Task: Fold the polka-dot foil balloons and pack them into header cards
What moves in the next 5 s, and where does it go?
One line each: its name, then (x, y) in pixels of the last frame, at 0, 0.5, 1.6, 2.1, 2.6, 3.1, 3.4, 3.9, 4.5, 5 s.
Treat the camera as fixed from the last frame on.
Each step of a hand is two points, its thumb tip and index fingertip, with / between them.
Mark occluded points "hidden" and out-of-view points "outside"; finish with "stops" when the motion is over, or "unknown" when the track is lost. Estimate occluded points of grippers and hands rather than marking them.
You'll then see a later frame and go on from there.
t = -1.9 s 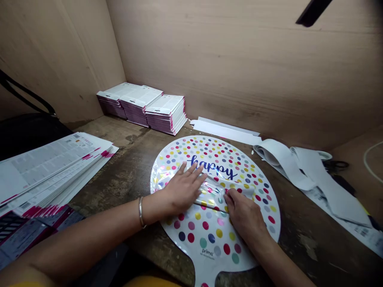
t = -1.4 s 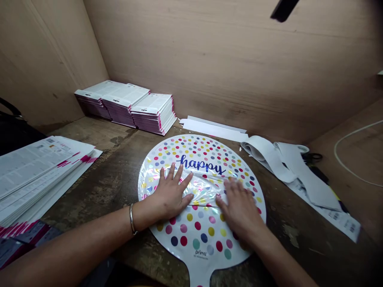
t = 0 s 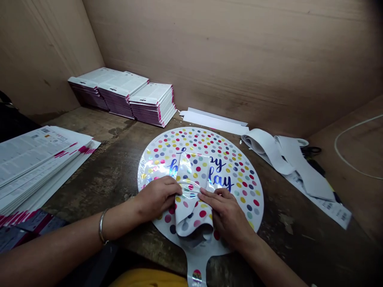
polka-dot foil birthday balloon: (193, 196) (196, 177) (207, 182) (226, 181) (242, 181) (257, 181) (229, 181) (243, 180) (211, 191) (246, 192)
white printed header card sleeve: (30, 153) (30, 153) (30, 153) (30, 153) (8, 166) (168, 203) (172, 163) (193, 196) (179, 196) (182, 192)
left hand: (176, 196)/(184, 195) (180, 177)/(179, 175) (191, 176)/(197, 183) (145, 167)/(145, 152) (5, 166)/(16, 166) (151, 185)/(156, 188) (179, 178)/(166, 157) (181, 224)/(194, 179) (186, 231)/(192, 173) (184, 223)/(194, 171)
right hand: (210, 207)/(197, 195) (209, 184)/(212, 186) (229, 188)/(222, 167) unknown

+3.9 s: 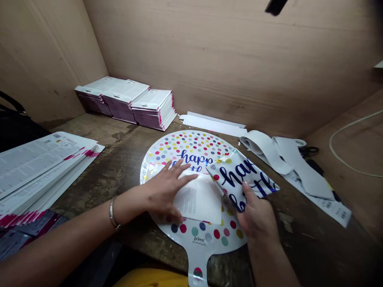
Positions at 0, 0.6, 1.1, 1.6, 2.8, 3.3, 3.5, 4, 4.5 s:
polka-dot foil birthday balloon: (241, 180) (210, 192) (244, 191) (217, 198) hidden hidden hidden hidden hidden
white printed header card sleeve: (193, 197) (180, 197) (182, 193) (182, 194) (194, 185) stops
left hand: (182, 223)/(194, 180) (187, 230)/(191, 175) (184, 222)/(193, 172) (183, 224)/(193, 174) (184, 210)/(190, 197) stops
right hand: (242, 180)/(244, 177) (212, 186)/(212, 182) (241, 190)/(239, 183) (227, 191)/(233, 196) (208, 211)/(201, 204) (193, 205)/(187, 202) (192, 204)/(188, 206) (196, 209)/(191, 212) (189, 202)/(186, 206)

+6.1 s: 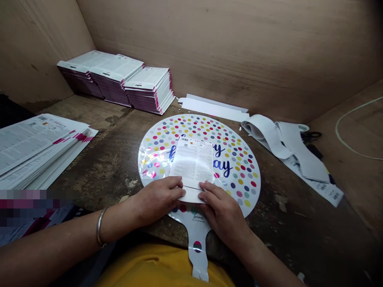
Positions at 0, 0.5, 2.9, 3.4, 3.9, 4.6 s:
white printed header card sleeve: (192, 167) (192, 167) (216, 160) (148, 67) (146, 74) (146, 74)
left hand: (182, 197)/(185, 197) (180, 187)/(180, 172) (208, 195)/(200, 157) (136, 81)/(147, 76) (174, 157)/(184, 140) (186, 235)/(188, 207)
right hand: (202, 201)/(198, 198) (198, 186)/(212, 179) unknown

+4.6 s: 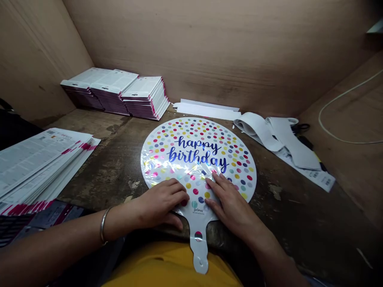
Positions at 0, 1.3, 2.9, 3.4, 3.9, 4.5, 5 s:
polka-dot foil birthday balloon: (199, 162) (200, 158) hidden hidden (214, 129) (198, 167) (191, 168)
left hand: (187, 227)/(187, 202) (196, 183)/(188, 183) (186, 181)/(184, 153) (183, 183)/(181, 155) (176, 154)/(161, 126) (151, 185)/(163, 182) (153, 189)/(166, 188)
right hand: (208, 197)/(206, 179) (209, 200)/(201, 194) unknown

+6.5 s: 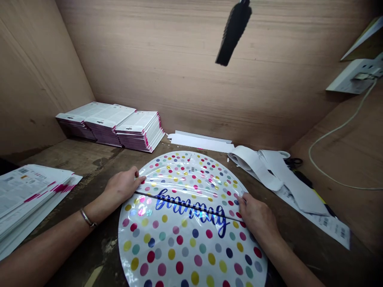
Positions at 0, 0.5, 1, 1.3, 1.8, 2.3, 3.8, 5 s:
polka-dot foil birthday balloon: (190, 187) (191, 189) (190, 192) (192, 193) (189, 189) (200, 222) (187, 204) (187, 207)
left hand: (144, 177)/(139, 176) (190, 233)/(196, 206) (183, 232)/(190, 206) (116, 198)/(113, 180) (183, 215)/(184, 206) (174, 222)/(183, 215) (147, 207)/(147, 207) (182, 221)/(181, 193)
right hand: (238, 196)/(240, 204) (205, 225)/(202, 202) (219, 230)/(215, 206) (216, 229)/(214, 207) (241, 218)/(225, 204) outside/(203, 245) (219, 211)/(217, 216) (214, 204)/(217, 188)

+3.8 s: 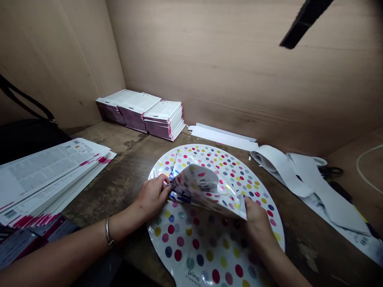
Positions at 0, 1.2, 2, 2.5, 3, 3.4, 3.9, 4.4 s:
polka-dot foil birthday balloon: (206, 191) (206, 194) (197, 190) (197, 188) (206, 176) (206, 206) (204, 219) (204, 199)
left hand: (170, 186)/(170, 187) (201, 205)/(200, 180) (172, 173)/(173, 161) (179, 172)/(168, 158) (195, 161)/(194, 157) (178, 201)/(184, 203) (171, 206)/(179, 209) (175, 193)/(171, 195)
right hand: (238, 204)/(235, 208) (235, 195)/(239, 182) (203, 204)/(201, 187) (203, 204)/(201, 186) (226, 171)/(233, 155) (238, 223)/(225, 212) (241, 247)/(222, 225) (233, 211)/(235, 225)

